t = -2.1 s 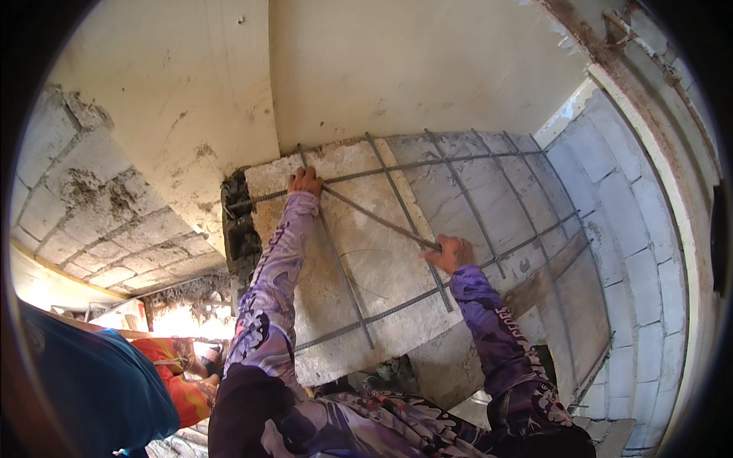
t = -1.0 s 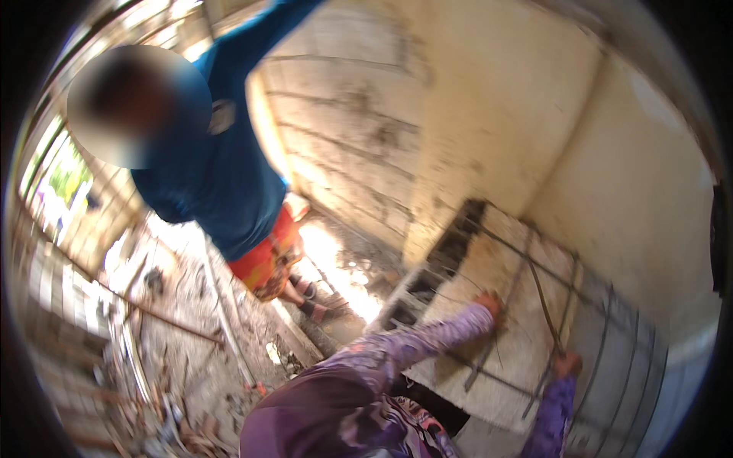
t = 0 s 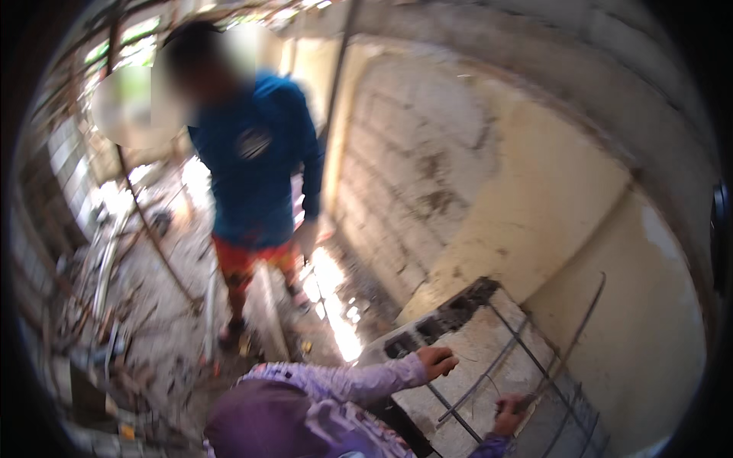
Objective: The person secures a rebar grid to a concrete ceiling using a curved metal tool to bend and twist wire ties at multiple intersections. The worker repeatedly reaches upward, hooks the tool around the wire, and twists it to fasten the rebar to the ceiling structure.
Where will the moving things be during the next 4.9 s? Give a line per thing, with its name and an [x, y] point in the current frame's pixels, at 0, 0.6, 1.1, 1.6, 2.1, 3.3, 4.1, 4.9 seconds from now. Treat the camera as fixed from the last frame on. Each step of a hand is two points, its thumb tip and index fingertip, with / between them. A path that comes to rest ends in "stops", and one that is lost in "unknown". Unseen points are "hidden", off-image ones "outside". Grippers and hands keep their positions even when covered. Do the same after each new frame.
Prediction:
curved rebar hook tool: [566, 353] [509, 415] outside outside hidden hidden hidden outside
left hand: [456, 360]/[448, 368] [481, 448]/[480, 450] outside outside outside outside outside outside
right hand: [512, 396]/[503, 401] outside outside outside outside outside outside outside

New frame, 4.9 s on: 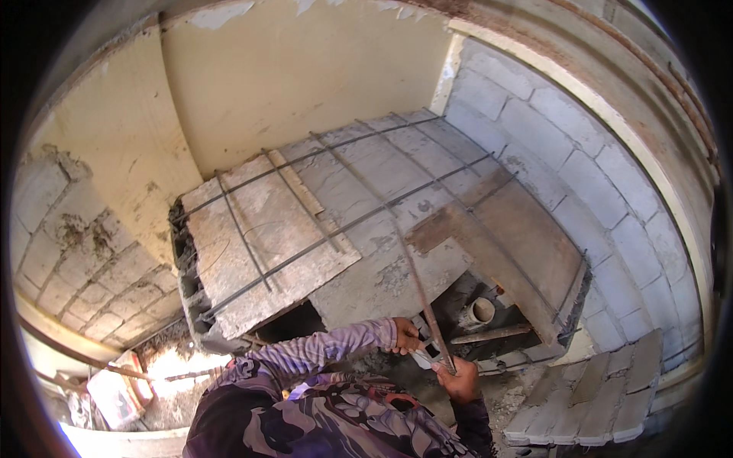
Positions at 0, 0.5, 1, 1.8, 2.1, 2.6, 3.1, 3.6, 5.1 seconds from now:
curved rebar hook tool: [424, 303] [362, 332] [375, 270] [427, 214] [409, 160] [317, 110] [282, 118] [296, 116] [291, 152]
thin tie wire: hidden hidden [390, 333] [270, 257] [246, 220] [263, 208] [238, 221] [239, 224] [245, 215]
left hand: [426, 344]/[412, 351] [411, 340]/[396, 358] [381, 315]/[374, 341] [254, 247]/[260, 251] [232, 217]/[236, 222] [259, 219]/[263, 220] [237, 224]/[241, 227] [234, 226]/[237, 228] [243, 211]/[244, 214]
right hand: [436, 365]/[441, 369] [431, 354]/[430, 342] [398, 343]/[404, 345] [441, 205]/[435, 201] [403, 124]/[412, 119] [303, 46]/[311, 63] [258, 63]/[270, 74] [273, 68]/[282, 79] [312, 124]/[313, 144]

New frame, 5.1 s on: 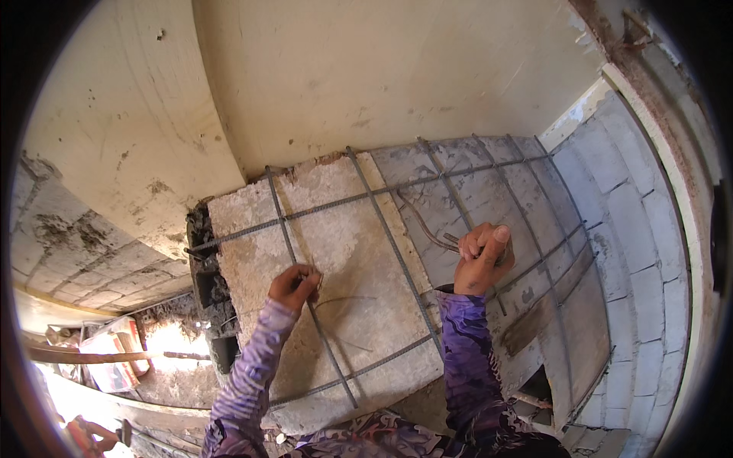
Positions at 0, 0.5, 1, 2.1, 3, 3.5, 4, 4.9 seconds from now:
curved rebar hook tool: [444, 244] [444, 245] [456, 246] [471, 147] [439, 123] [406, 195] [451, 128] [457, 159]
thin tie wire: [320, 281] [363, 200] [368, 197] hidden [371, 192] [373, 192] hidden hidden
left hand: [316, 275]/[316, 275] [356, 202]/[358, 199] [362, 201]/[364, 198] [368, 205]/[369, 199] [368, 206]/[369, 201] [370, 200]/[371, 186] [367, 198]/[369, 190] [376, 189]/[370, 190]
right hand: [507, 224]/[485, 245] [499, 238]/[477, 250] [489, 240]/[474, 247] [478, 48]/[477, 72] [480, 60]/[478, 102] [402, 294]/[425, 270] [519, 71]/[498, 105] [527, 81]/[504, 109]

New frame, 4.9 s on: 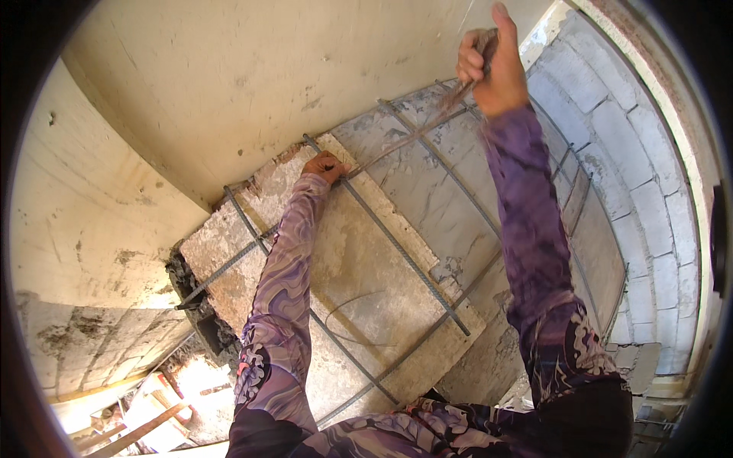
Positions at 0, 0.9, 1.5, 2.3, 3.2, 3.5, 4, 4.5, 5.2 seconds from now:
curved rebar hook tool: [433, 121] [399, 189] [394, 207] [364, 76] [346, 70] [346, 58] [426, 89] [453, 180] [464, 183]
thin tie wire: hidden hidden [356, 177] hidden hidden hidden [355, 160] [356, 171] [345, 172]
left hand: [348, 169]/[342, 172] [350, 160]/[349, 169] [350, 161]/[348, 170] [345, 171]/[352, 165] [347, 177]/[344, 164] [358, 180]/[354, 167] [355, 177]/[352, 172] [350, 165]/[344, 163] [340, 163]/[336, 162]
right hand: [496, 16]/[475, 52] [458, 264]/[479, 226] [461, 264]/[477, 230] outside outside outside [476, 50]/[481, 49] [546, 221]/[552, 201] [533, 207]/[535, 195]

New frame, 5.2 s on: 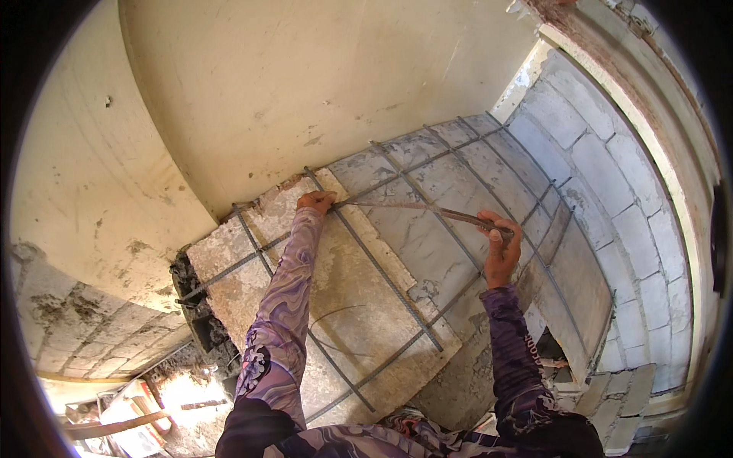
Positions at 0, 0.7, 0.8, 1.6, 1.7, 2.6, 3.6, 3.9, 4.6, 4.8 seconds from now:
curved rebar hook tool: [435, 210] [415, 265] [414, 267] [497, 295] [521, 293] [535, 357] [567, 357] [594, 369] [595, 403] [527, 418]
left hand: [335, 195]/[331, 195] [344, 201]/[334, 196] [345, 201]/[335, 196] [334, 194]/[316, 187] [335, 197]/[319, 188] [332, 192]/[315, 184] outside/[210, 455] [276, 409]/[272, 401] [225, 333]/[217, 325] [246, 424]/[232, 401]
right hand: [495, 227]/[498, 218] [447, 303]/[453, 302] [438, 303]/[447, 304] [471, 358]/[473, 361] [486, 377]/[489, 379] [500, 429]/[503, 431] [548, 397]/[542, 380] [540, 429]/[534, 414] [536, 448]/[526, 452] outside

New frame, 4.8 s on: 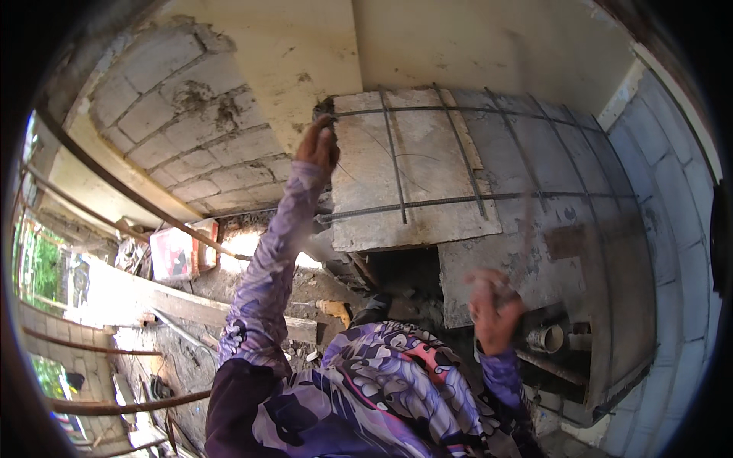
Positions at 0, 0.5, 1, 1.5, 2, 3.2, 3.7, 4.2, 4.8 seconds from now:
curved rebar hook tool: [527, 223] [356, 227] [338, 196] [304, 164] [282, 312] [367, 155] [330, 152] [322, 151] [323, 164]
thin tie wire: [366, 153] hidden hidden hidden hidden [315, 142] [328, 134] [325, 130] [331, 134]
left hand: [328, 133]/[330, 121] [352, 224]/[354, 213] [352, 224]/[359, 218] [317, 178]/[330, 186] [321, 279]/[314, 295] [312, 119]/[314, 117] [320, 125]/[324, 127] [315, 124]/[320, 125] [313, 135]/[317, 138]
right hand: [482, 282]/[471, 280] [369, 265]/[379, 253] [387, 222]/[397, 217] [339, 218]/[349, 197] [347, 290]/[330, 281] [341, 192]/[355, 186] [316, 180]/[334, 175] [313, 171]/[320, 170] [324, 182]/[321, 179]

